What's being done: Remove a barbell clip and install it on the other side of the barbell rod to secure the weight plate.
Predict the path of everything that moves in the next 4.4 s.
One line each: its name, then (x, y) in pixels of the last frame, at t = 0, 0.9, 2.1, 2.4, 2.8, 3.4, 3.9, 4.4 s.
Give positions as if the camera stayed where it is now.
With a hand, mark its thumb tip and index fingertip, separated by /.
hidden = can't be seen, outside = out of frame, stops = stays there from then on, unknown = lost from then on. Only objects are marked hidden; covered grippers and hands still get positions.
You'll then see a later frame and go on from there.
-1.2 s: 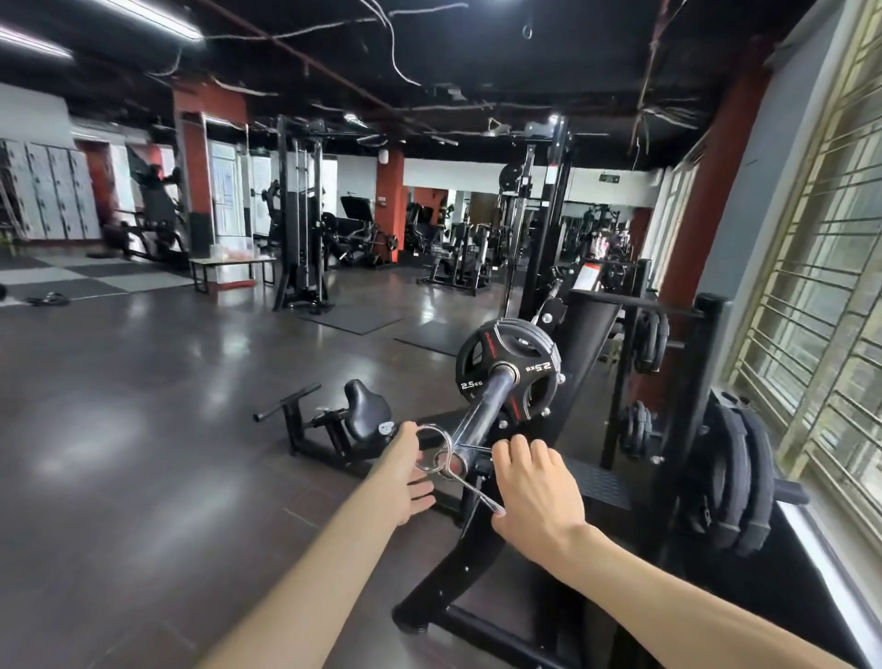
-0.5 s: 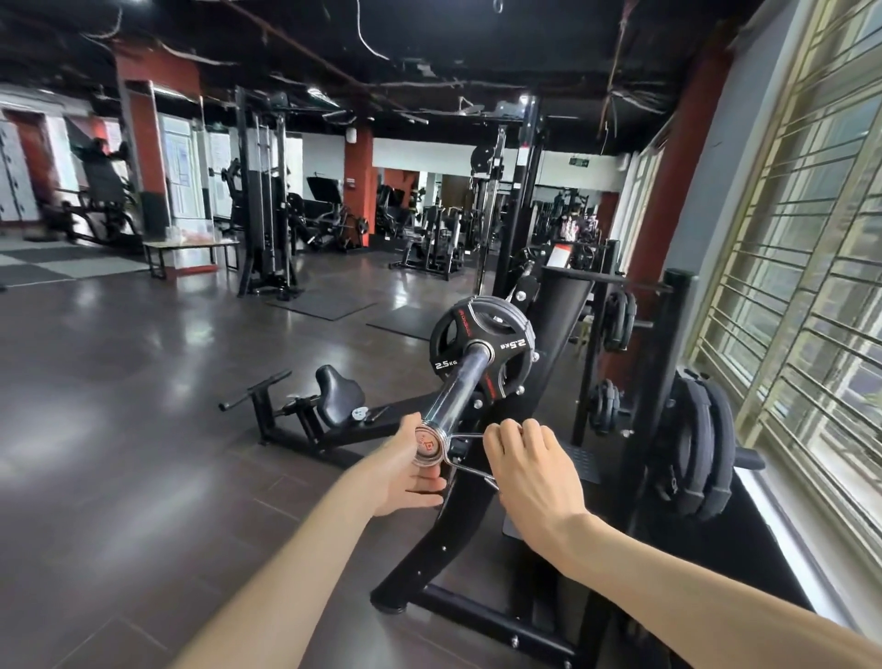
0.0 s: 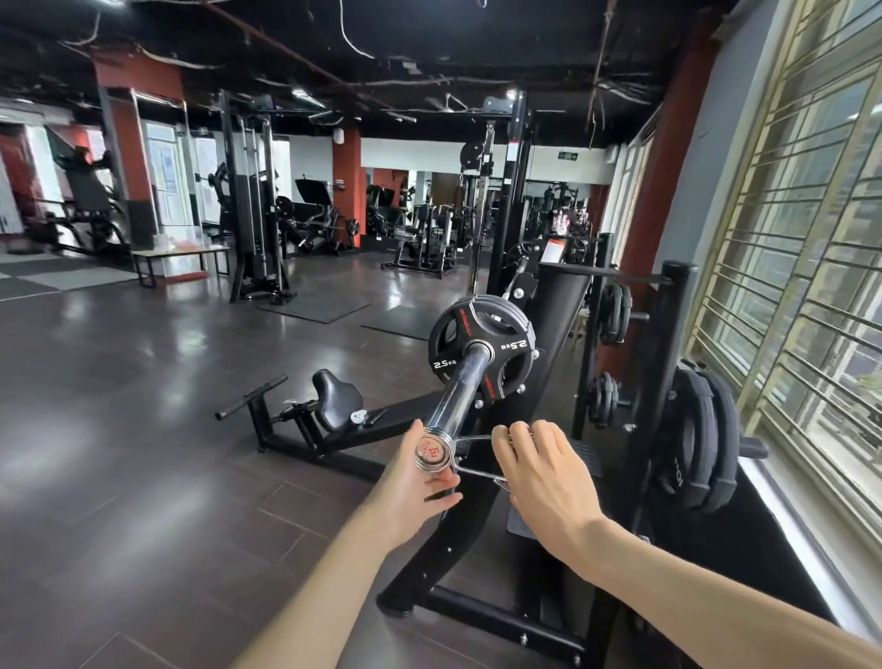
metal spring barbell clip: (460, 457) (480, 472) (477, 441) (486, 424) (490, 420) (489, 417) (496, 400) (504, 375)
left hand: (426, 426)/(458, 458) (441, 417)/(441, 458) (455, 395)/(456, 428) (470, 380)/(463, 415) (473, 370)/(468, 410) (476, 377)/(467, 421) (478, 360)/(478, 391) (497, 342)/(488, 366)
right hand: (535, 489)/(519, 442) (531, 444)/(514, 493) (530, 447)/(507, 473) (529, 430)/(508, 447) (522, 424)/(507, 450) (492, 391)/(506, 450) (522, 403)/(514, 427) (534, 365)/(523, 392)

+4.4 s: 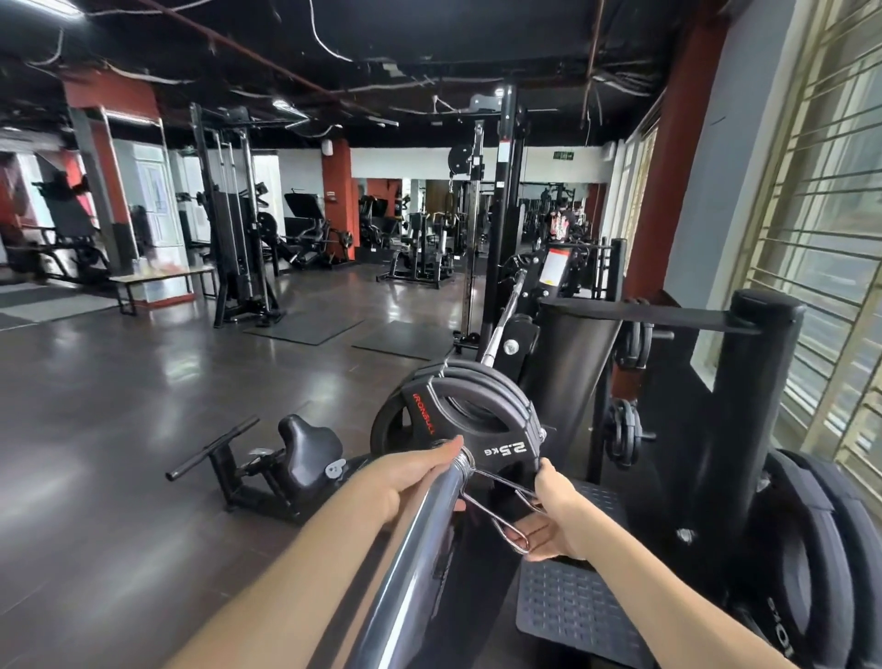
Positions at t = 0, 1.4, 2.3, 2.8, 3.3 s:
left hand: (475, 451)/(464, 483) (452, 409)/(415, 456) (494, 388)/(462, 350) (463, 427)/(432, 371) outside
right hand: (540, 466)/(524, 514) (544, 416)/(540, 436) (498, 398)/(517, 381) (510, 449)/(520, 428) outside

